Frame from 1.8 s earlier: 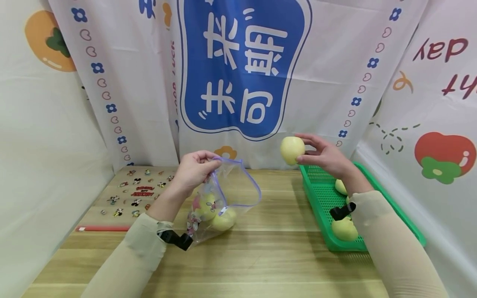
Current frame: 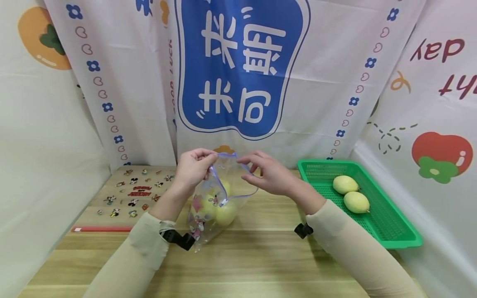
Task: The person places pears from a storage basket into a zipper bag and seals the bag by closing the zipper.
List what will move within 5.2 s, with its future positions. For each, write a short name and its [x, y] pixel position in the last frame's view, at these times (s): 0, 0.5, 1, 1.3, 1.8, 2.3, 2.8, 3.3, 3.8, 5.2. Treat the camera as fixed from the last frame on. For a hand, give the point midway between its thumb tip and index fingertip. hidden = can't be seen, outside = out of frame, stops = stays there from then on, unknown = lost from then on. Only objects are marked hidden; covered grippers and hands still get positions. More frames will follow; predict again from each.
clear zipper bag with purple seal: [217, 198] [216, 198] [216, 197] [216, 198] [223, 197] [241, 202] [249, 205] [250, 206] [250, 207] [243, 205]
left hand: [211, 156] [209, 157] [209, 157] [207, 158] [208, 163] [223, 186] [218, 169] [218, 177] [214, 178] [195, 174]
right hand: [234, 171] [235, 185] [217, 212] [224, 203] [247, 186] [263, 174] [267, 176] [267, 176] [269, 180] [286, 181]

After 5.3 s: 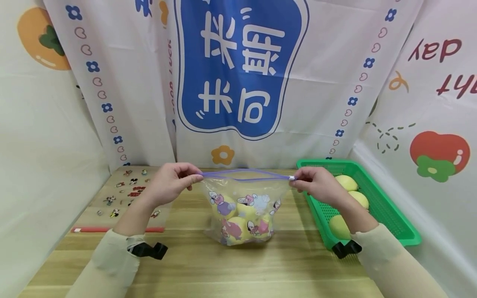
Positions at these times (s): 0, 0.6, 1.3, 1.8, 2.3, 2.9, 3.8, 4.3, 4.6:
left hand: [195, 177] [197, 181] [252, 174] [272, 179] [268, 180] [252, 181] [226, 185] [209, 186] [201, 186]
right hand: [284, 183] [281, 182] [275, 181] [272, 180] [270, 182] [275, 181] [283, 183] [287, 184] [288, 184]

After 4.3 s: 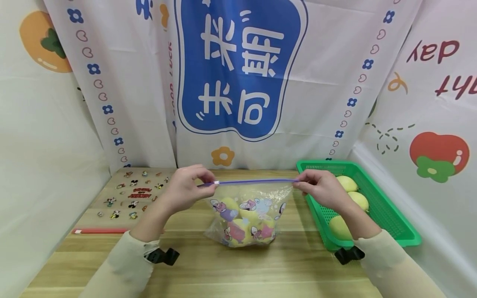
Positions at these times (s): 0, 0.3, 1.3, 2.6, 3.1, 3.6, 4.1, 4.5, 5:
clear zipper bag with purple seal: [247, 211] [246, 212] [247, 211] [248, 178] [250, 169] stops
left hand: [210, 187] [201, 187] [195, 188] [202, 157] [205, 147] [207, 149] [206, 144] [205, 147] [175, 164]
right hand: [287, 185] [288, 185] [285, 184] [282, 158] [277, 150] [273, 152] [271, 148] [277, 149] [276, 149]

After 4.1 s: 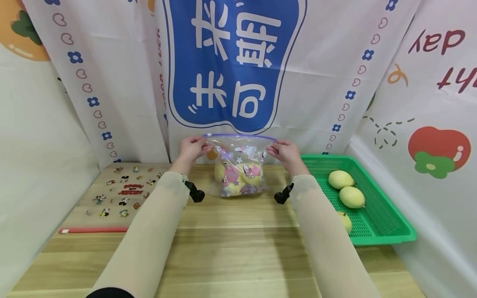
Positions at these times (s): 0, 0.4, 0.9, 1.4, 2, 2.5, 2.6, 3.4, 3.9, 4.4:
clear zipper bag with red seal: [114, 195] [114, 195] [114, 195] [114, 195] [125, 197] [125, 201] [125, 209] [198, 246] [217, 240] [213, 240]
left hand: [199, 139] [198, 141] [167, 160] [132, 224] [133, 225] [143, 224] [150, 225] [221, 200] [232, 192] [226, 186]
right hand: [267, 143] [273, 143] [272, 144] [256, 180] [252, 194] [252, 193] [251, 193] [227, 201] [231, 204] [228, 205]

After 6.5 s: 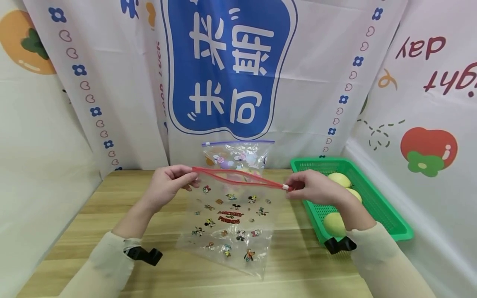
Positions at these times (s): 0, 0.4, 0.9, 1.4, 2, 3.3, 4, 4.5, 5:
clear zipper bag with red seal: [230, 219] [230, 219] [229, 221] [229, 220] [223, 210] [219, 222] [218, 219] [212, 221] [211, 221]
left hand: [192, 176] [201, 183] [205, 180] [204, 189] [200, 173] [203, 196] [212, 187] [218, 185] [216, 184]
right hand: [276, 194] [270, 189] [268, 190] [268, 189] [257, 208] [253, 202] [257, 201] [303, 188] [321, 217]

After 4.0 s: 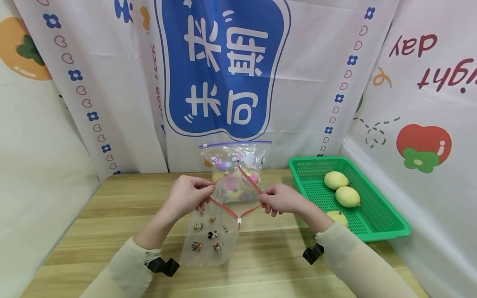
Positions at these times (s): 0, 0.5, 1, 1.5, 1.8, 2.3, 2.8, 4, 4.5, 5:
yellow pear: [338, 219] [338, 219] [331, 222] [326, 214] [316, 190] [287, 166] [251, 167] [221, 205] [213, 213] [210, 216]
left hand: [209, 188] [216, 187] [214, 185] [213, 183] [213, 182] [212, 181] [214, 182] [222, 183] [224, 181] [219, 180]
right hand: [255, 202] [300, 187] [320, 216] [318, 209] [312, 185] [290, 160] [258, 162] [219, 202] [221, 212] [219, 206]

